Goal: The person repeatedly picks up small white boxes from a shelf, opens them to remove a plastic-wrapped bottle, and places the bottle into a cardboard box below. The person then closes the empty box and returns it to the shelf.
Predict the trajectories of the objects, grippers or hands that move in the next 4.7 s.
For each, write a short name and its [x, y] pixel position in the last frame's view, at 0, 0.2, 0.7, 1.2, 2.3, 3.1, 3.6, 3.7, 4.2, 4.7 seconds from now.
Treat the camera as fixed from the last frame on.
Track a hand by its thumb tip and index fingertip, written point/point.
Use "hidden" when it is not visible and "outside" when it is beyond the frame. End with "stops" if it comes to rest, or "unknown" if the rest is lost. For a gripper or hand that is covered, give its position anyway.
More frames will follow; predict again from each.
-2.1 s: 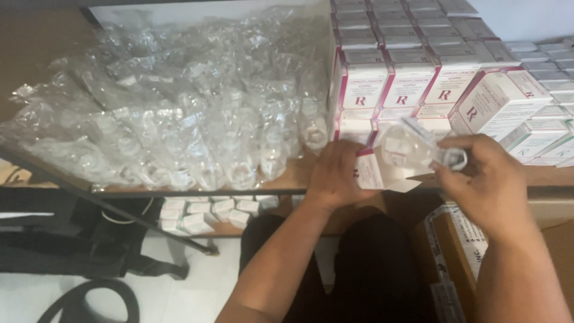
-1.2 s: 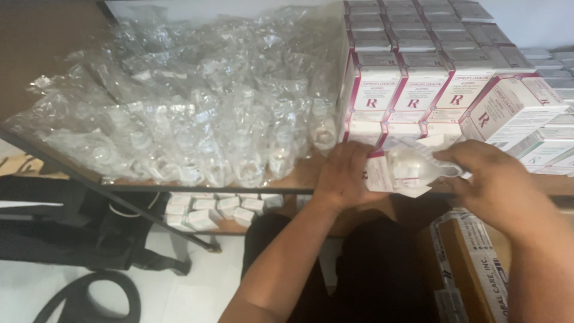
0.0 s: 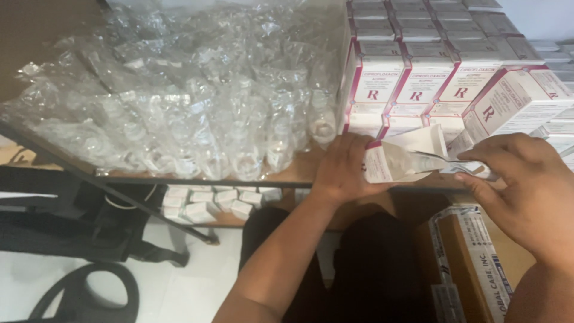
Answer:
clear plastic bottle with leaflet: [414, 162] [413, 162] [413, 159] [406, 159] [400, 157] [397, 155] [395, 152] [395, 154] hidden hidden
left hand: [390, 183]/[371, 141] [386, 185]/[370, 141] [388, 186]/[369, 142] [387, 186]/[369, 139] [383, 184]/[370, 139] [383, 184]/[371, 140] [385, 182]/[369, 137] [385, 182]/[367, 136] [388, 182]/[365, 136] [387, 179]/[375, 127]
right hand: [460, 175]/[465, 153] [438, 168]/[443, 145] [440, 159]/[432, 130] [428, 167]/[419, 141] [407, 166]/[406, 145] [407, 175]/[410, 173] [401, 168]/[401, 159] [407, 165]/[407, 158] [414, 189]/[407, 165] [412, 172]/[396, 152]

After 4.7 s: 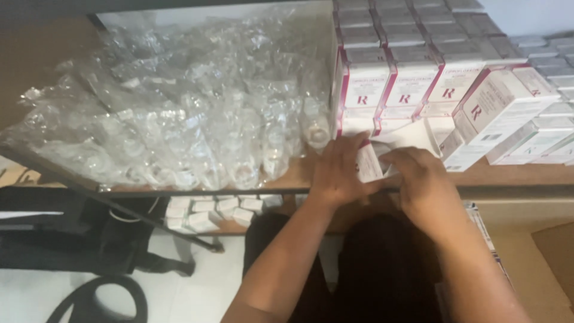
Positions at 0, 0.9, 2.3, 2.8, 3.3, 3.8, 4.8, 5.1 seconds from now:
white and pink medicine box: [371, 161] [376, 161] [389, 160] [439, 147] stops
left hand: [382, 183]/[366, 133] [383, 183]/[372, 134] [383, 193]/[374, 139] [382, 186]/[373, 161] [377, 175]/[365, 160] [408, 196]/[400, 180] [572, 303]/[562, 288] [522, 273]/[509, 254]
right hand: [404, 176]/[387, 157] [428, 159]/[445, 138] [379, 172]/[411, 147] [398, 188]/[407, 172] [392, 187]/[395, 177] [414, 203]/[412, 188] outside/[471, 310] outside/[455, 319]

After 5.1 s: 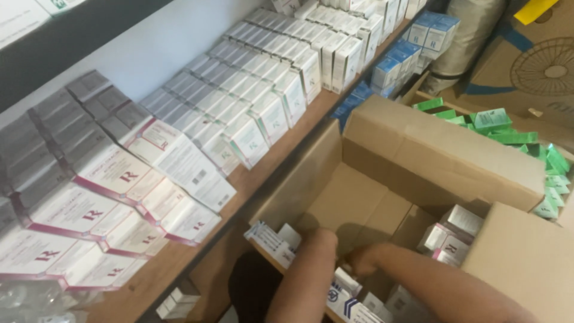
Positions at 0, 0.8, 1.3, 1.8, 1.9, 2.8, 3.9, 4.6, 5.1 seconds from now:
white and pink medicine box: hidden [344, 293] [315, 206] [133, 272] [116, 287] [93, 320] [99, 310] [104, 322] [115, 301]
left hand: [334, 214]/[322, 205] [339, 234]/[325, 213] [299, 219]/[285, 175] [149, 311]/[106, 261] [136, 322]/[90, 279] outside/[68, 303] [132, 313]/[82, 287] [135, 319]/[70, 297] outside/[94, 290]
right hand: [353, 283]/[344, 273] [336, 294]/[324, 278] [323, 196]/[306, 186] [155, 265]/[141, 238] [149, 292]/[122, 257] outside/[68, 314] [89, 309]/[86, 303] outside/[84, 320] [120, 308]/[119, 288]

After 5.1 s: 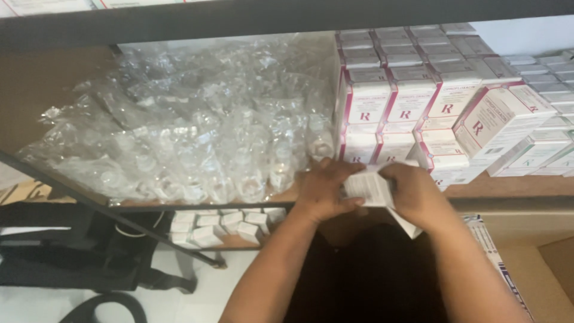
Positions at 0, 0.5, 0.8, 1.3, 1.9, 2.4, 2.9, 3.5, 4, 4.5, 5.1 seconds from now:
white and pink medicine box: [370, 188] [362, 187] [370, 178] [369, 190] [373, 193] [361, 179] [363, 182] [366, 180] stops
clear plastic-wrapped bottle: hidden hidden [424, 150] [358, 173] [363, 174] [404, 160] [419, 194] [401, 181] [399, 189] [391, 178] hidden
left hand: [360, 206]/[361, 169] [360, 205]/[356, 163] [364, 197]/[350, 157] [361, 202]/[352, 164] [362, 201]/[347, 157] [365, 203]/[353, 157] [363, 208]/[354, 158] [364, 205]/[355, 157] [363, 203]/[353, 156] stops
right hand: [376, 195]/[377, 182] [380, 194]/[377, 178] [442, 167]/[464, 157] [381, 187]/[400, 174] [382, 188]/[399, 186] [431, 174]/[446, 170] [444, 179]/[438, 162] [400, 192]/[413, 158] [411, 216]/[401, 172] [395, 191]/[399, 172] [412, 180]/[401, 158]

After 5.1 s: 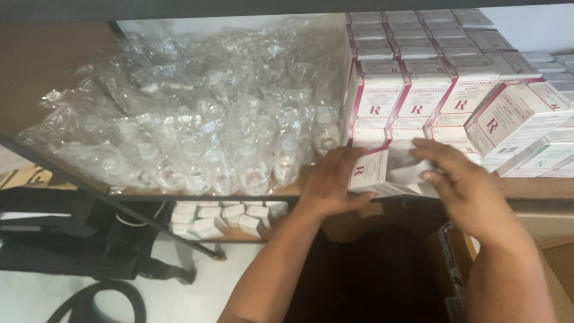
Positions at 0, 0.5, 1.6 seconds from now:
right hand: [425, 176]/[414, 153] [414, 178]/[406, 168] [394, 171]/[384, 157]

